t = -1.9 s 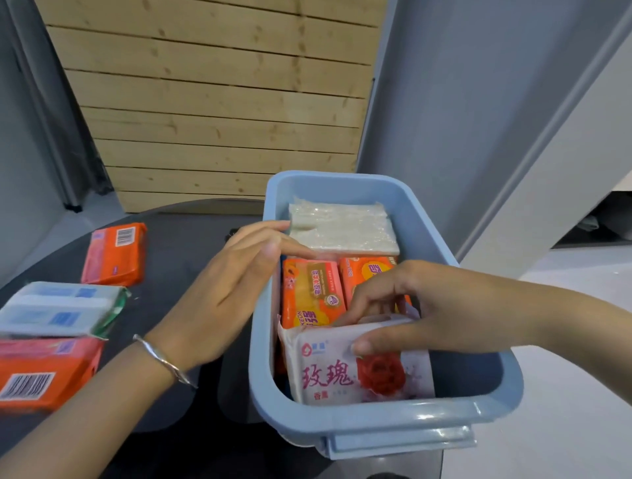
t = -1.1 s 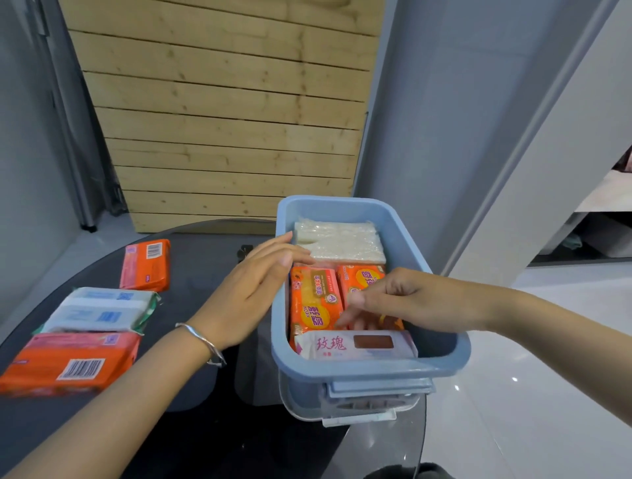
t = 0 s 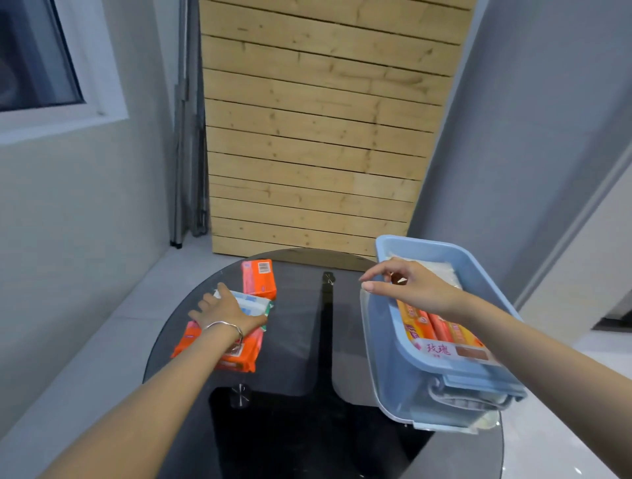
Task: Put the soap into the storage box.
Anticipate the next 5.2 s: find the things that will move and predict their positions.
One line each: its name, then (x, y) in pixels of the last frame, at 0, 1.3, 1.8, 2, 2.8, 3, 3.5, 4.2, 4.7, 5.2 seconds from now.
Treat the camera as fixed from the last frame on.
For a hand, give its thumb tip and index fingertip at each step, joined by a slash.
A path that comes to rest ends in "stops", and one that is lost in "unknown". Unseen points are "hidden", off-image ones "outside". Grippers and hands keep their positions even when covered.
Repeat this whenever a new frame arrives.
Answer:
green and white soap pack: (245, 305) (450, 321) (441, 313) (436, 313) (421, 259) stops
orange soap pack: (259, 278) (259, 278) (259, 278) (259, 278) (259, 278) (259, 278) (259, 278) (252, 272) (318, 180) (445, 278)
orange soap pack: (222, 348) (222, 348) (222, 348) (222, 348) (222, 348) (222, 348) (226, 347) (187, 284) (222, 263) (296, 263)
left hand: (271, 315)/(220, 284) (351, 245)/(356, 244) (360, 253)/(369, 250) (356, 255)/(364, 252) (307, 268)/(312, 263) (275, 308)/(273, 288) (234, 368)/(232, 322) (179, 259)/(198, 276) (218, 234)/(235, 254) (299, 233)/(303, 256)
right hand: (364, 282)/(359, 283) (442, 323)/(418, 304) (434, 319)/(413, 291) (430, 327)/(409, 288) (416, 263)/(409, 243) (382, 247)/(378, 234) (268, 264)/(273, 264) (243, 283)/(271, 258) (319, 159)/(304, 167) (428, 251)/(424, 266)

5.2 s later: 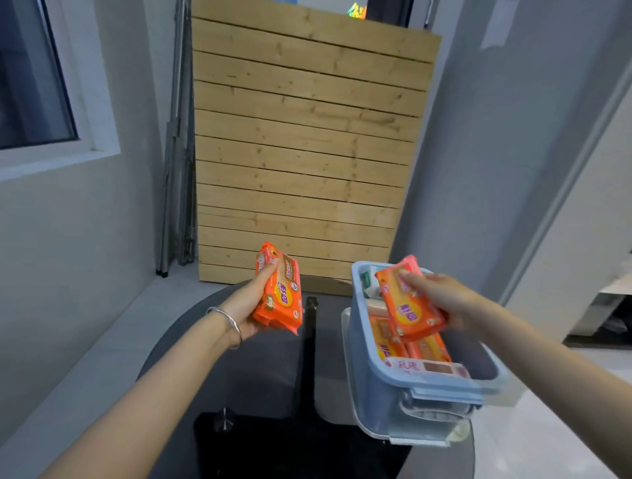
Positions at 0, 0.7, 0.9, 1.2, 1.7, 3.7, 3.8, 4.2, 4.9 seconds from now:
orange soap pack: (410, 299) (400, 332) stops
orange soap pack: (278, 288) (368, 286) (419, 292) (455, 309) (450, 341) (349, 344) stops
blue plastic storage box: (417, 351) (417, 351) (417, 351) (417, 351) (417, 351) (406, 335) (395, 331) (323, 337) (310, 353)
left hand: (280, 261)/(286, 282) (351, 258)/(365, 281) (401, 263)/(415, 286) (419, 280)/(408, 281) (395, 308)/(385, 282) (363, 271)/(381, 278) (348, 264)/(366, 269) (286, 267)/(300, 279) (312, 297)/(281, 268)
right hand: (397, 275)/(395, 289) (405, 278)/(401, 290) (422, 259)/(409, 255) (443, 277)/(435, 277) (427, 314)/(422, 305) unknown

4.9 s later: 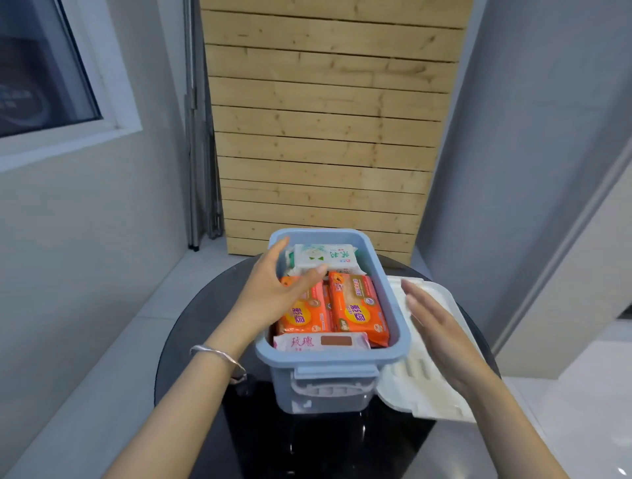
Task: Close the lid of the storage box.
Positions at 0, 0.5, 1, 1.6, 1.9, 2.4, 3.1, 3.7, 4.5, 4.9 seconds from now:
blue plastic storage box: (328, 321) (328, 321) (328, 321) (328, 321) (328, 321) (328, 321) (335, 333) (343, 331) (333, 321) (334, 323)
white box lid with handle: (425, 354) (425, 354) (493, 293) (385, 220) (341, 272) (329, 295) (357, 276) (355, 274) (337, 267) (335, 265)
left hand: (324, 266)/(293, 236) (383, 299)/(363, 275) (376, 286)/(364, 270) (318, 211)/(324, 204) (287, 241)/(297, 239) (281, 267)/(291, 276) (321, 276)/(314, 286) (281, 247)/(281, 257) (271, 270)/(271, 274) (268, 268)/(268, 270)
right hand: (402, 302)/(396, 281) (413, 428)/(412, 417) (576, 288)/(534, 273) (544, 236)/(465, 225) (401, 274)/(387, 259) (381, 286)/(370, 281) (415, 312)/(407, 309) (416, 306)/(447, 288) (414, 263)/(416, 271) (400, 253)/(415, 242)

